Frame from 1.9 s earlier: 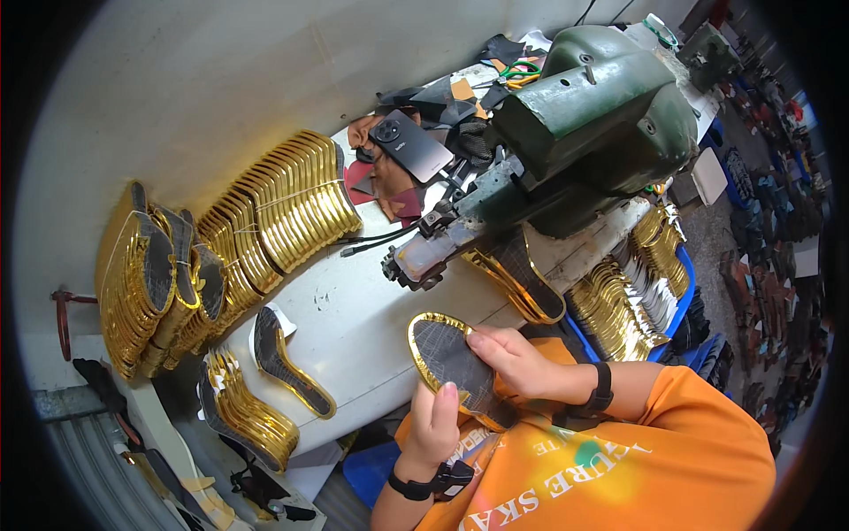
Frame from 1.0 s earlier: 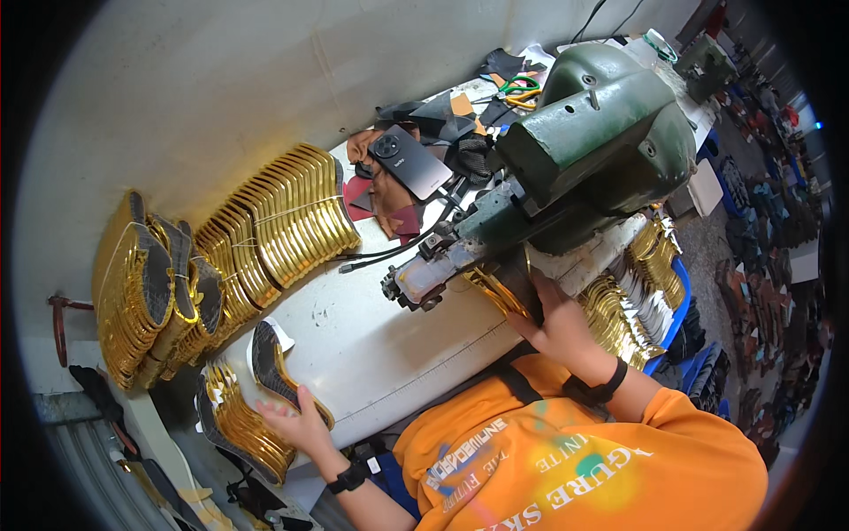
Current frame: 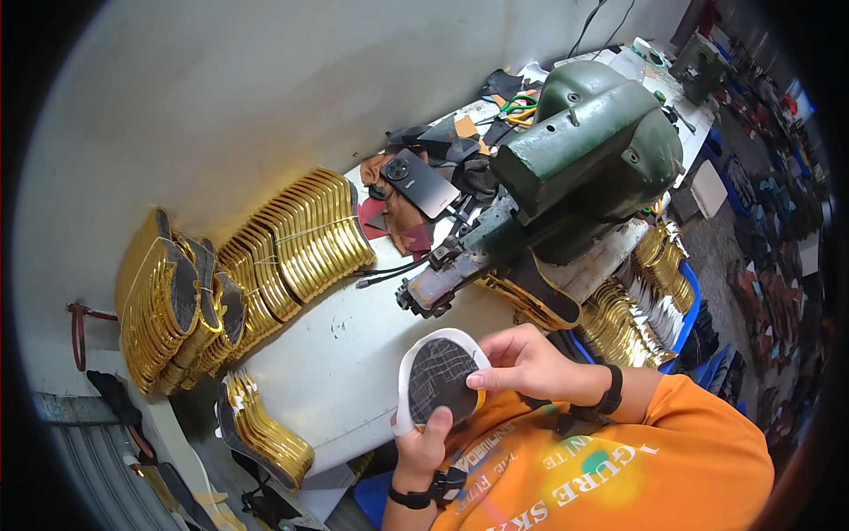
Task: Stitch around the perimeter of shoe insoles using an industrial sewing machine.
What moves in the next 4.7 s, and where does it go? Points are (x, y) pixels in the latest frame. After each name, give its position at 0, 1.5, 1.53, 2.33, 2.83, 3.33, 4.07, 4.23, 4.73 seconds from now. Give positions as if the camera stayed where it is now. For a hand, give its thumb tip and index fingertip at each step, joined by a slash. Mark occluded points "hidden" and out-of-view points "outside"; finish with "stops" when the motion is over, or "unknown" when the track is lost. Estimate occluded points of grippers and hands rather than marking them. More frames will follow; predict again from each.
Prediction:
gold-edged dark insole: (443, 381) (434, 372) (434, 373) (480, 398) (407, 399) (414, 404) (380, 403) (381, 386) (415, 365)
left hand: (454, 412)/(428, 363) (434, 394)/(411, 344) (436, 395)/(411, 344) (477, 406)/(466, 380) (413, 419)/(407, 373) (446, 428)/(418, 380) (419, 402)/(382, 379) (413, 392)/(386, 367) (432, 395)/(418, 358)
right hand: (472, 384)/(460, 371) (499, 364)/(473, 377) (498, 364)/(473, 377) (503, 383)/(483, 368) (489, 417)/(475, 400) (486, 384)/(485, 385) (453, 418)/(437, 394) (466, 409)/(439, 381) (455, 399)/(484, 396)

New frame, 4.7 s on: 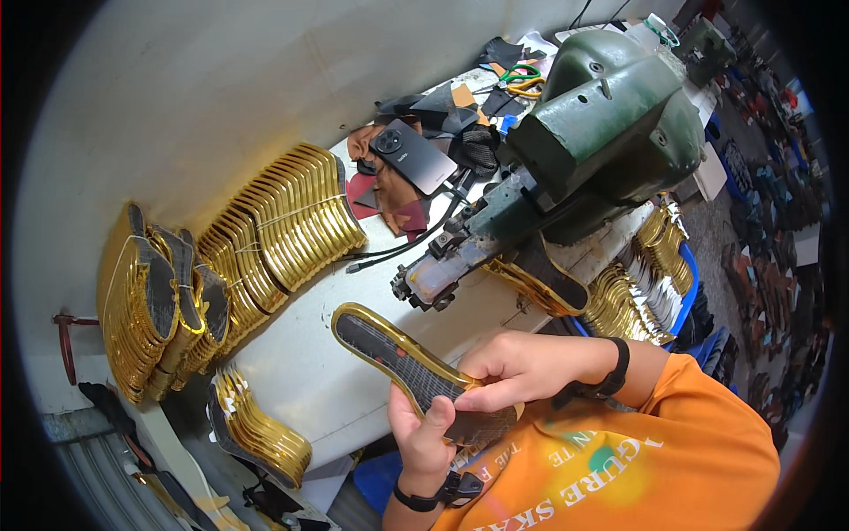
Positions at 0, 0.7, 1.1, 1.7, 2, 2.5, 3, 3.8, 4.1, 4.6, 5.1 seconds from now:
gold-edged dark insole: (422, 378) (418, 320) (429, 305) (425, 307) (415, 299) (405, 290) (407, 304) (430, 298) (433, 303) (429, 377) (443, 401)
left hand: (437, 400)/(419, 354) (378, 303)/(357, 273) (439, 300)/(441, 222) (431, 289)/(423, 232) (413, 271)/(401, 233) (379, 267)/(370, 260) (373, 297)/(367, 308) (420, 304)/(430, 327) (422, 307)/(431, 330) (454, 404)/(440, 350) (465, 422)/(448, 367)
right hand: (463, 404)/(493, 396) (470, 348)/(451, 337) (475, 358)/(455, 353) (473, 347)/(457, 340) (455, 328)/(455, 336) (439, 296)/(458, 330) (442, 284)/(453, 323) (467, 288)/(471, 277) (470, 287)/(472, 279) (475, 358)/(474, 345) (494, 370)/(493, 368)

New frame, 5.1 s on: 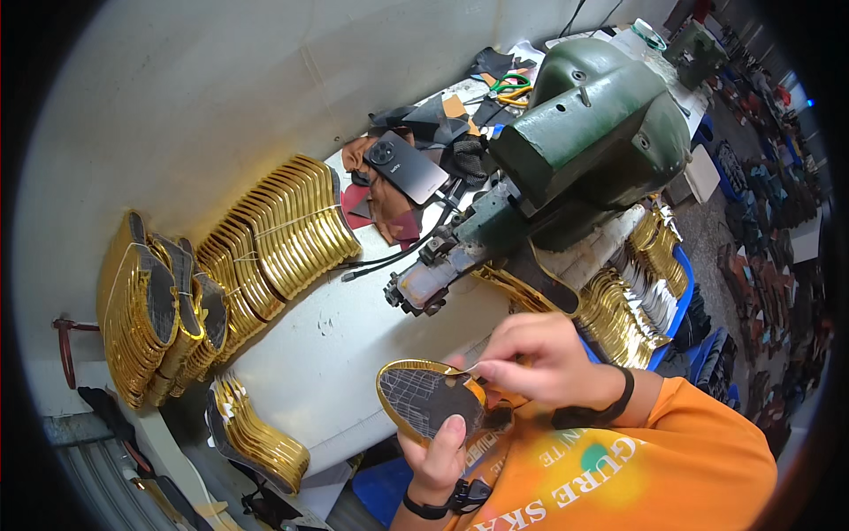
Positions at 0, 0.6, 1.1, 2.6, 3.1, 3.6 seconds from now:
gold-edged dark insole: (435, 402) (432, 400) (431, 413) (444, 393) (457, 389) (455, 379)
left hand: (457, 423)/(440, 370) (460, 413)/(448, 377) (412, 401)/(425, 388) (473, 396)/(454, 375) (436, 416)/(456, 372) (433, 394)/(440, 362)
right hand: (485, 371)/(483, 370) (487, 413)/(475, 389) (487, 367)/(464, 381) (467, 371)/(476, 384) (474, 361)/(466, 382) (468, 358)/(450, 358)

